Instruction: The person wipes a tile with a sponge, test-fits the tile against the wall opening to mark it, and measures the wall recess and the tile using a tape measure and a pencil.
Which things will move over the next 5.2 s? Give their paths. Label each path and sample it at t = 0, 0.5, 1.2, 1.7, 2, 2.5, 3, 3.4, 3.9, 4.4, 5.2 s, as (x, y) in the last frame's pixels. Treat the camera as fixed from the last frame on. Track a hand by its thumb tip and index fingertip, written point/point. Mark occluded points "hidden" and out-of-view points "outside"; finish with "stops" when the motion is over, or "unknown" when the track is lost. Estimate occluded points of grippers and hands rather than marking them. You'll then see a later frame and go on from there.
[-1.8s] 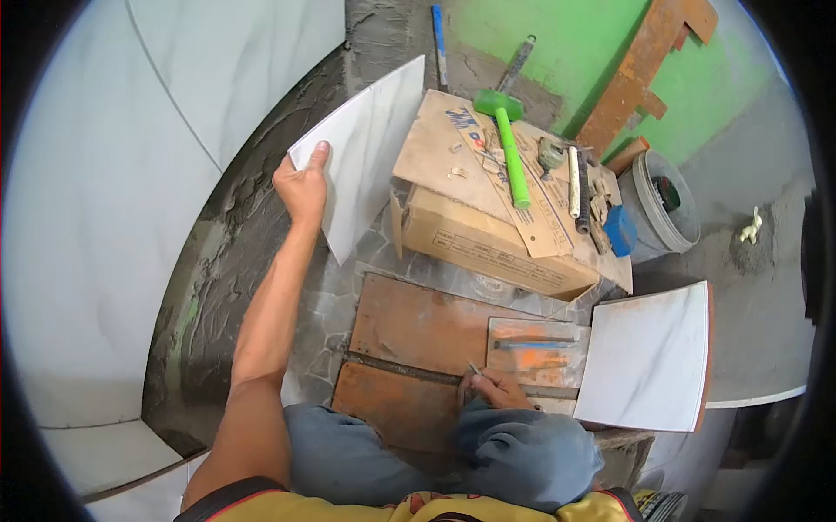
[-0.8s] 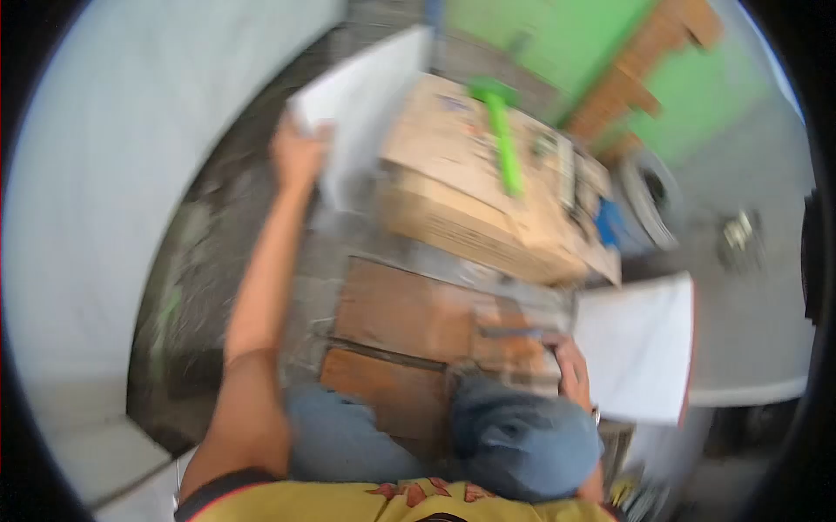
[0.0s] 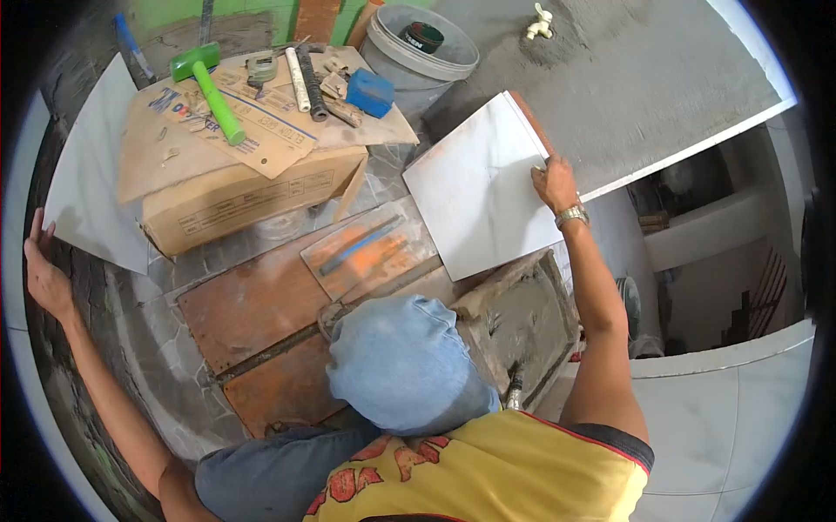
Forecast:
white marble-pattern tile: (481, 187) (474, 189) (469, 177) (521, 191) (472, 200) (204, 363) (162, 383) (185, 385) (186, 386) (170, 406) (177, 392)
blue sponge: (370, 93) (370, 93) (370, 93) (370, 93) (370, 93) (370, 93) (370, 93) (363, 78) (109, 254) (269, 435) (262, 391)
short gray pencil: hidden hidden hidden hidden hidden hidden hidden hidden (121, 219) (305, 438) (277, 382)
left hand: (32, 243)/(39, 212) (50, 222)/(49, 202) (71, 209)/(70, 184) (63, 210)/(63, 178) (114, 289)/(93, 163) (191, 397)/(157, 355) (109, 405)/(87, 432) (122, 377)/(140, 408) (133, 364)/(145, 388) (79, 409)/(119, 365) (84, 384)/(113, 377)
right hand: (536, 169)/(547, 167) (538, 222)/(546, 221) (537, 173)/(537, 175) (624, 172)/(621, 168) (645, 162)/(635, 142) (350, 85)/(312, 78) (341, 57)/(353, 34) (358, 73)/(365, 56) (113, 257)/(111, 244) (291, 428)/(285, 440) (276, 366)/(264, 387)

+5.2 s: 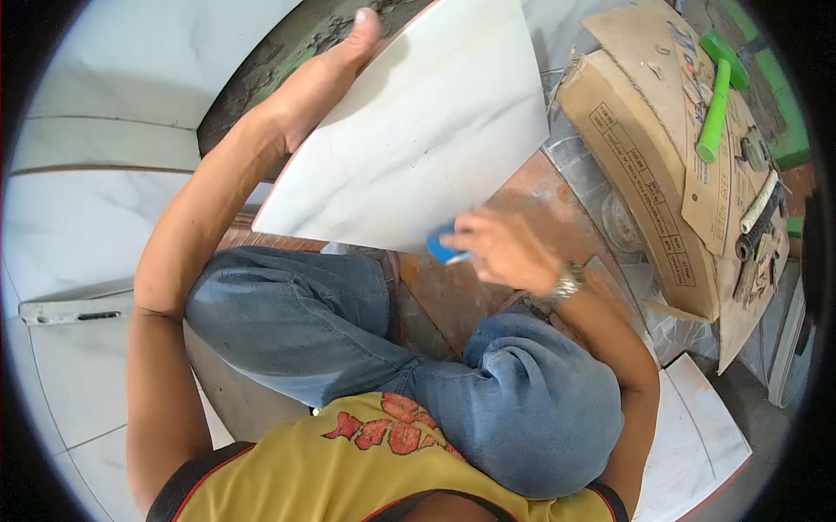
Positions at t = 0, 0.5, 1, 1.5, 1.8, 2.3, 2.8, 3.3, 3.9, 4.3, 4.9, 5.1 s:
white marble-pattern tile: (418, 141) (411, 129) (425, 128) (430, 154) (421, 156) (411, 152) (420, 139) (383, 121) (289, 141) (317, 91) (331, 66) (335, 67)
blue sponge: (444, 243) (462, 233) (490, 202) (499, 106) (521, 155) (420, 285) (788, 272) (780, 264) stops
short gray pencil: (457, 258) (468, 244) (482, 221) hidden hidden hidden (793, 296) (697, 216) (534, 147) (526, 53) outside outside
left hand: (371, 10)/(401, 54) (365, 11)/(401, 58) (422, 64)/(417, 64) (386, 106)/(384, 90) (373, 99)/(373, 92) (342, 86)/(342, 75) (347, 77)/(353, 66) (334, 71)/(352, 67) (258, 125)/(280, 106) (218, 149)/(230, 126) (274, 134)/(270, 130) (277, 135)/(266, 131)
right hand: (476, 255)/(449, 244) (485, 230)/(461, 222) (501, 218)/(481, 209) (506, 145)/(494, 125) (528, 164)/(529, 145) (439, 290)/(424, 276) (785, 302)/(799, 281) (802, 263)/(802, 257) (509, 123)/(507, 136) (504, 11)/(512, 38) outside outside

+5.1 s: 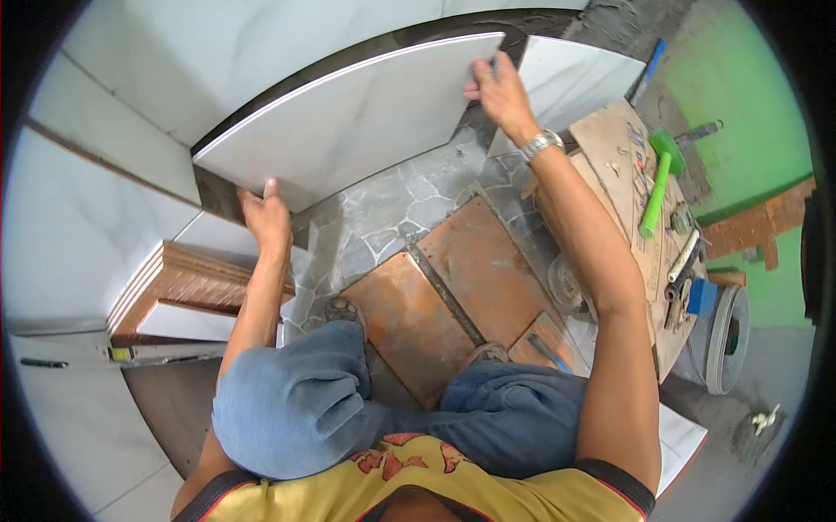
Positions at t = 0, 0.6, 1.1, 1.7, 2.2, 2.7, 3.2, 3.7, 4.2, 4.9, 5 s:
white marble-pattern tile: (359, 124) (347, 114) (328, 120) (329, 115) (337, 112) (337, 115) (349, 117) (362, 107) (374, 105) (366, 108) (361, 113)
short gray pencil: (494, 68) (454, 54) (457, 55) (453, 51) (450, 44) (450, 40) (448, 38) (447, 40) (435, 97) (421, 172) (427, 181)
left hand: (272, 178)/(257, 171) (264, 173)/(242, 170) (262, 172)/(238, 174) (247, 164)/(225, 168) (249, 156)/(218, 163) (279, 195)/(316, 227) (264, 78)/(258, 57) (269, 112)/(271, 88) (255, 117)/(266, 87) (254, 103)/(266, 84) (252, 103)/(266, 85)
right hand: (472, 58)/(476, 62) (439, 55)/(448, 58) (439, 52)/(446, 56) (438, 55)/(450, 53) (439, 51)/(443, 53) (436, 48)/(442, 47) (441, 46)/(445, 45) (440, 46)/(443, 44) (458, 59)/(451, 47) (431, 181)/(435, 178) (437, 193)/(443, 190)

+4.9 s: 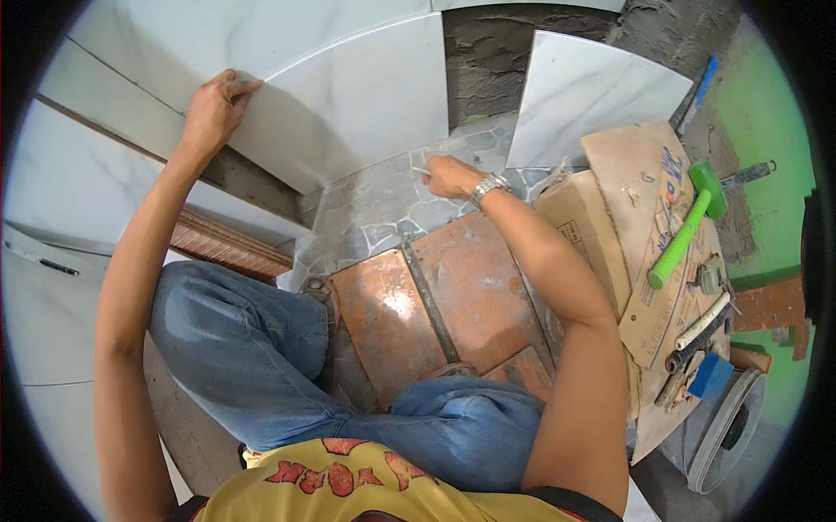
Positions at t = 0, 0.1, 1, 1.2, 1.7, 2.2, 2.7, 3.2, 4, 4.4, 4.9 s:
white marble-pattern tile: (350, 102) (344, 106) (339, 108) (344, 106) (339, 111) (334, 116) (336, 113) (339, 110) (345, 113) (360, 119) (366, 164)
short gray pencil: (421, 171) (428, 182) (462, 53) (459, 30) (457, 26) (453, 29) (453, 32) (458, 28) (462, 43) (487, 46) (492, 45)
left hand: (244, 94)/(257, 78) (242, 94)/(257, 78) (245, 96)/(254, 79) (267, 121)/(269, 77) (273, 134)/(276, 78) (288, 152)/(279, 149) (262, 124)/(255, 137) (255, 121)/(258, 137) (258, 131)/(250, 142) (262, 136)/(251, 139) (233, 162)/(245, 161)
right hand: (428, 182)/(435, 179) (435, 195)/(445, 193) (444, 55)/(450, 49) (443, 32)/(450, 29) (435, 29)/(443, 26) (433, 32)/(444, 29) (437, 34)/(447, 37) (443, 32)/(455, 34) (440, 49)/(459, 44) (466, 53)/(480, 47) (478, 61)/(489, 52)

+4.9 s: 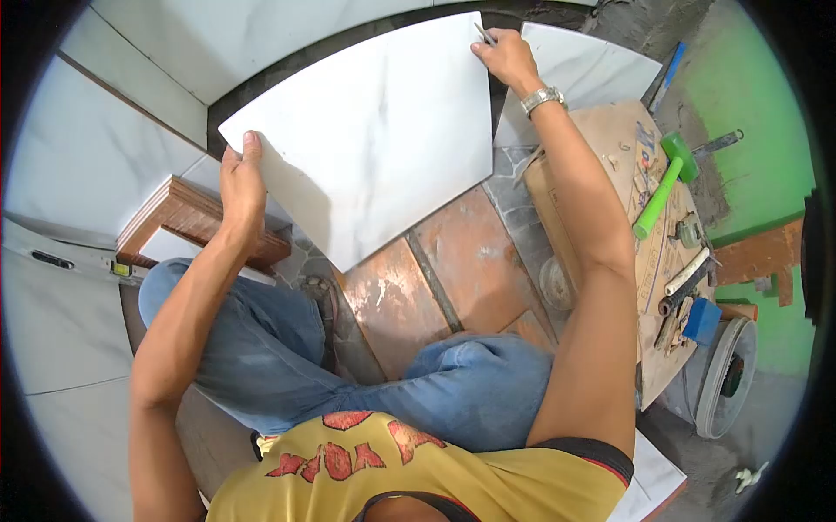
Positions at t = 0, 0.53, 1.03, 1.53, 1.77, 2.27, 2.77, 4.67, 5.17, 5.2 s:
white marble-pattern tile: (372, 141) (392, 208) (406, 226) (412, 225) (418, 232) stops
short gray pencil: (485, 35) (443, 96) (442, 119) (442, 124) (451, 132) (426, 113) (567, 356) outside (416, 58) (413, 62)
left hand: (253, 133)/(259, 136) (286, 213)/(295, 214) (309, 223)/(313, 235) (330, 235)/(328, 237) (337, 236)/(338, 238) (409, 262)/(406, 248) (284, 222)/(389, 178) unknown
right hand: (473, 49)/(481, 41) (443, 109)/(449, 97) (445, 130)/(454, 123) (448, 136)/(452, 130) (454, 141)/(458, 134) (430, 122)/(438, 119) (563, 344)/(561, 339) outside unknown

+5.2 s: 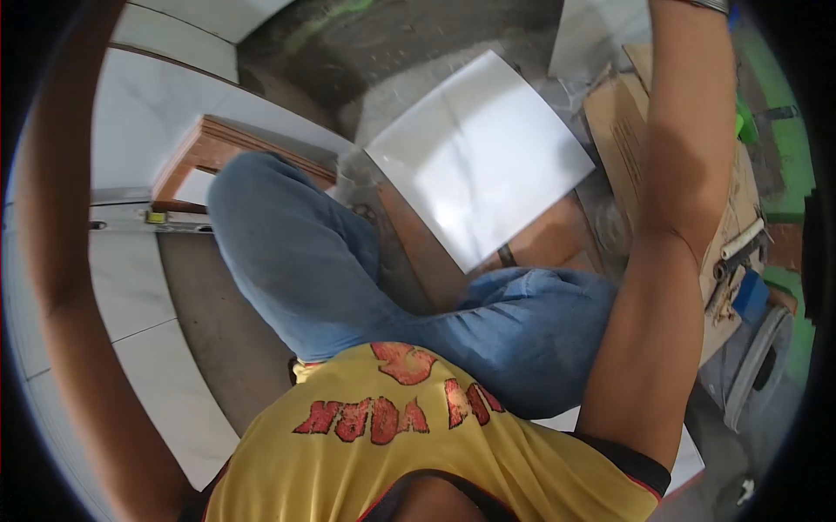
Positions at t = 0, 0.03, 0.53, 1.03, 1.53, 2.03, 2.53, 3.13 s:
short gray pencil: outside outside (434, 25) (419, 57) (383, 34) (450, 20) (512, 16) (513, 13)
green tape measure: hidden hidden hidden outside outside outside (198, 16) (179, 6)

